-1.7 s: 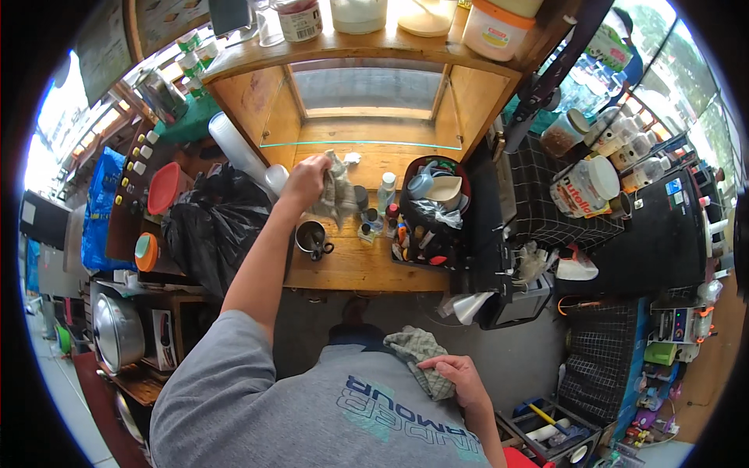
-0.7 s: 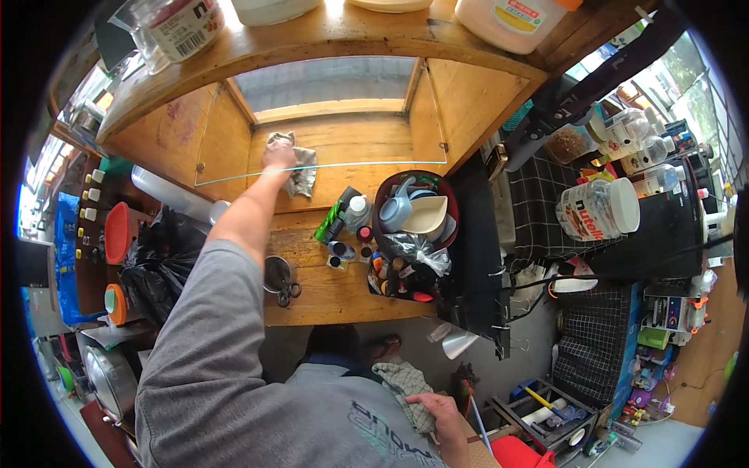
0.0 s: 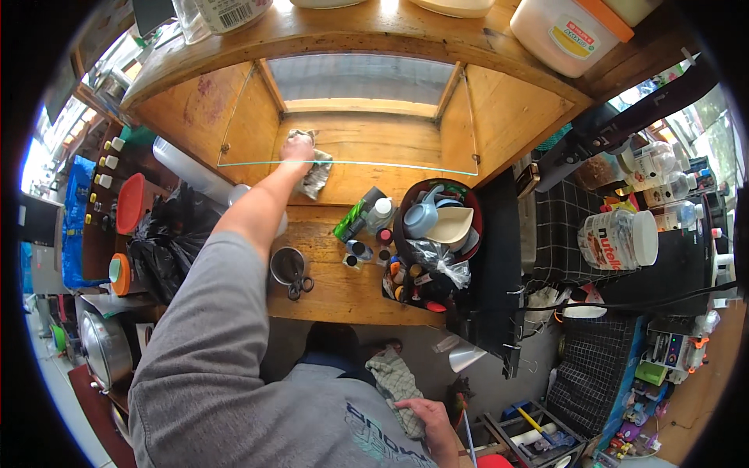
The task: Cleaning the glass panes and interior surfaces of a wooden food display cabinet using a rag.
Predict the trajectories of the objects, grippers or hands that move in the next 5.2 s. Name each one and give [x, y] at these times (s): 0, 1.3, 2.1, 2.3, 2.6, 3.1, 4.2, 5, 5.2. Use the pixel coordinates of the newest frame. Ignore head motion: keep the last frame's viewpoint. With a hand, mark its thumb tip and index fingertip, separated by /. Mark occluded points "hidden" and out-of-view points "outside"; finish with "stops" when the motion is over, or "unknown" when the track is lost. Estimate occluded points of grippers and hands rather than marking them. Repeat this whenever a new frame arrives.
beige cleaning rag: [312, 171] [307, 183] [282, 128] [303, 164] [305, 194] [289, 148] [380, 143] [426, 150] [435, 152]
left hand: [315, 145]/[315, 146] [310, 153]/[310, 150] [294, 127]/[293, 125] [298, 141]/[297, 140] [298, 175]/[291, 177] [307, 147]/[307, 152] [369, 127]/[367, 127] [428, 135]/[429, 131] [434, 147]/[434, 145]
right hand: [414, 400]/[398, 401] [408, 397]/[391, 397] [411, 399]/[395, 403] [413, 400]/[396, 402] [426, 400]/[408, 400] [422, 395]/[405, 400] [418, 384]/[400, 391] [408, 384]/[393, 391] [406, 386]/[390, 391]

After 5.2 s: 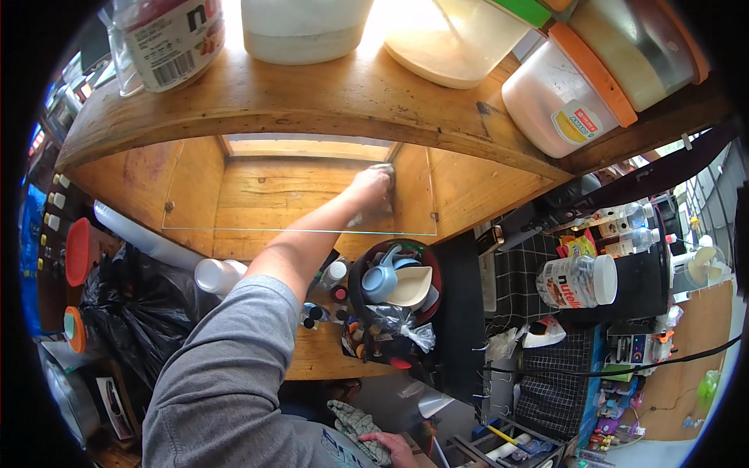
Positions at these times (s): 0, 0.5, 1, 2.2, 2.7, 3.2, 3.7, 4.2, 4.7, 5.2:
beige cleaning rag: [382, 197] [377, 209] [322, 228] [345, 216] [298, 232] [306, 410] outside outside outside outside
green checked cloth: [357, 429] [355, 432] [356, 433] [355, 434] [360, 429] [374, 454] hidden hidden hidden hidden
left hand: [381, 191]/[381, 189] [377, 218]/[378, 214] [320, 235]/[324, 232] [369, 231]/[366, 226] [297, 242]/[301, 236] [280, 395]/[291, 362] outside/[432, 455] outside [475, 429]/[472, 424] [473, 356]/[461, 357]
right hand: [379, 434]/[364, 441] [375, 437]/[358, 439] [379, 438]/[360, 439] [376, 440]/[360, 441] [385, 436]/[367, 437] [397, 453]/[375, 443] outside/[422, 459] outside outside outside

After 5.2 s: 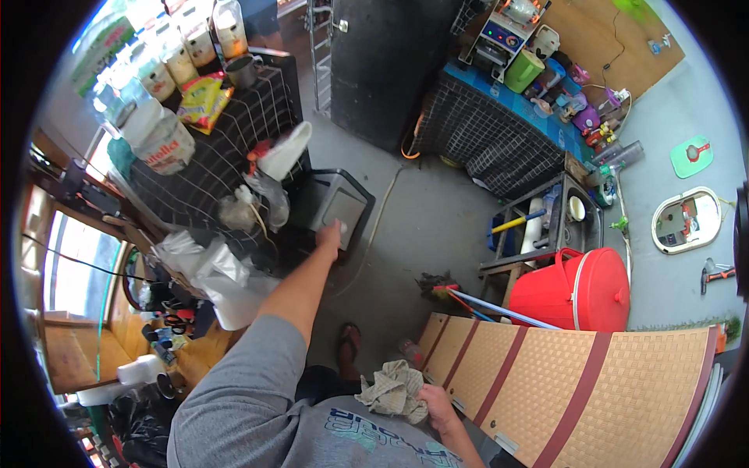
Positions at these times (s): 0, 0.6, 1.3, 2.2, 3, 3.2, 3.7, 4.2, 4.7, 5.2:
beige cleaning rag: [393, 391] [348, 352] [236, 393] [232, 366] [253, 347] [256, 353] [258, 353] [269, 351] [292, 348] [352, 334]
green and black spray can: [160, 343] [160, 343] [160, 343] [161, 325] [201, 338] [201, 340] [194, 345] stops
metal mug with scissors: [171, 384] [171, 384] [171, 384] [171, 384] [171, 384] [171, 384] [168, 379] [178, 392] [108, 293] [140, 103]
left hand: [342, 221]/[341, 232] [330, 362]/[348, 343] [234, 418]/[216, 394] [168, 325]/[155, 325] [213, 331]/[195, 326] [213, 332]/[194, 327] [188, 386]/[180, 379] [189, 401]/[191, 402] [112, 328]/[107, 314] [135, 104]/[135, 107]
right hand: [417, 391]/[409, 389] [367, 346]/[350, 339] [263, 393]/[248, 385] [245, 373]/[233, 347] [268, 342]/[249, 328] [272, 350]/[253, 337] [274, 349]/[254, 336] [290, 347]/[265, 329] [320, 346]/[289, 326] [381, 342]/[352, 317]

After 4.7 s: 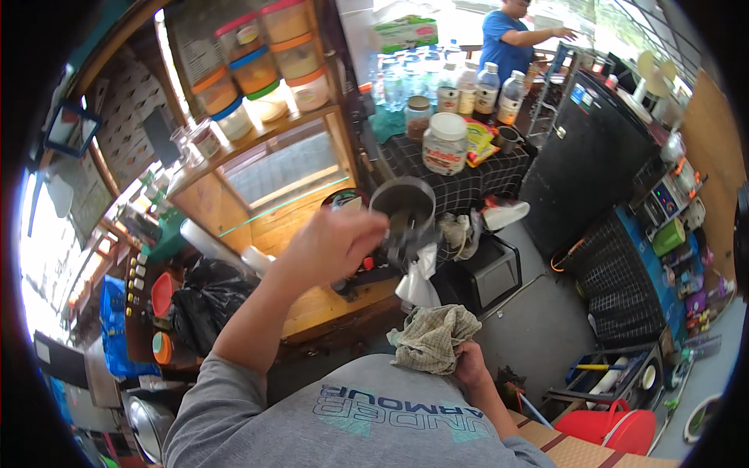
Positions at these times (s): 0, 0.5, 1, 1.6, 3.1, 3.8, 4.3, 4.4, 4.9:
beige cleaning rag: [433, 338] [475, 356] [481, 354] [389, 328] [199, 309] [270, 226] [303, 205] [314, 204] [338, 193]
metal mug with scissors: [403, 211] [443, 108] [447, 107] [453, 111] stops
short stack of clear plastic cups: [258, 261] [258, 261] [258, 261] [258, 261] [278, 273] [322, 303] [341, 310] stops
left hand: [378, 230]/[384, 220] [445, 108]/[439, 107] [445, 111]/[437, 100] [364, 339]/[371, 309] [194, 308]/[194, 299] [291, 209]/[282, 207] [329, 182]/[325, 176] [341, 188]/[340, 184] [350, 212]/[352, 208]
right hand: [457, 348]/[441, 323] [491, 372]/[482, 345] [498, 370]/[489, 340] [418, 355]/[401, 327] [276, 289]/[288, 263] [335, 341]/[350, 303] [349, 353]/[371, 320] stops

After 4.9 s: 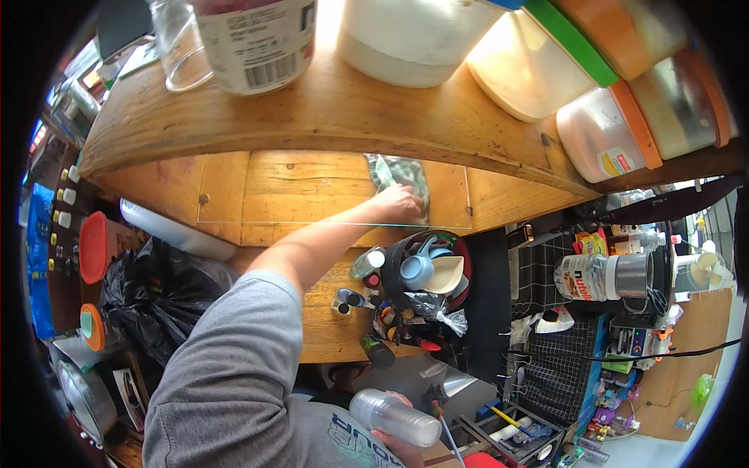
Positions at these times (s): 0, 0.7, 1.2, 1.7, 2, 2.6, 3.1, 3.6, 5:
beige cleaning rag: [400, 181] [363, 181] [336, 191] [315, 247] [290, 159] [298, 345] [299, 314] outside outside
short stack of clear plastic cups: [396, 418] [384, 426] [389, 435] [393, 428] [381, 425] [417, 467] outside [390, 465] [320, 294]
left hand: [404, 216]/[409, 213] [357, 196]/[362, 197] [344, 192]/[351, 185] [310, 229]/[314, 227] [308, 157]/[316, 150] [299, 320]/[307, 312] [311, 303]/[316, 293] [270, 429]/[270, 415] [165, 465]/outside
right hand: [368, 429]/[395, 392] [363, 432]/[385, 388] [367, 437]/[380, 392] [368, 434]/[379, 392] [360, 436]/[373, 396] [393, 451]/[400, 407] [411, 465]/[418, 426] [377, 437]/[377, 403] [326, 306]/[353, 279]

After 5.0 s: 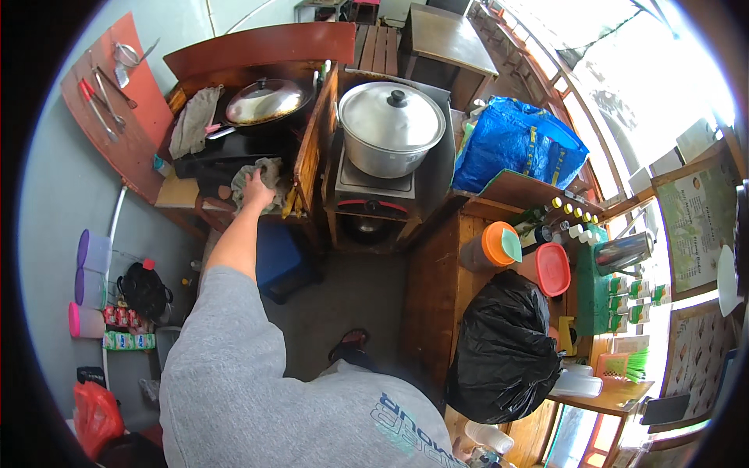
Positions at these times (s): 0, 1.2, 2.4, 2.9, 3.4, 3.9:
beige cleaning rag: [258, 184] [288, 212] [288, 212] [288, 212] hidden hidden
short stack of clear plastic cups: [488, 438] [487, 433] [617, 388] [615, 372] [597, 379] [599, 384]
left hand: [268, 192]/[252, 170] [386, 328]/[396, 326] [485, 411]/[491, 410] [457, 355]/[460, 353] [504, 333]/[505, 333] [517, 345]/[531, 343]
right hand: [463, 431]/[476, 443] [471, 422]/[480, 441] [597, 381]/[615, 393] [591, 364]/[599, 390] [567, 376]/[575, 397] [521, 369]/[531, 370]

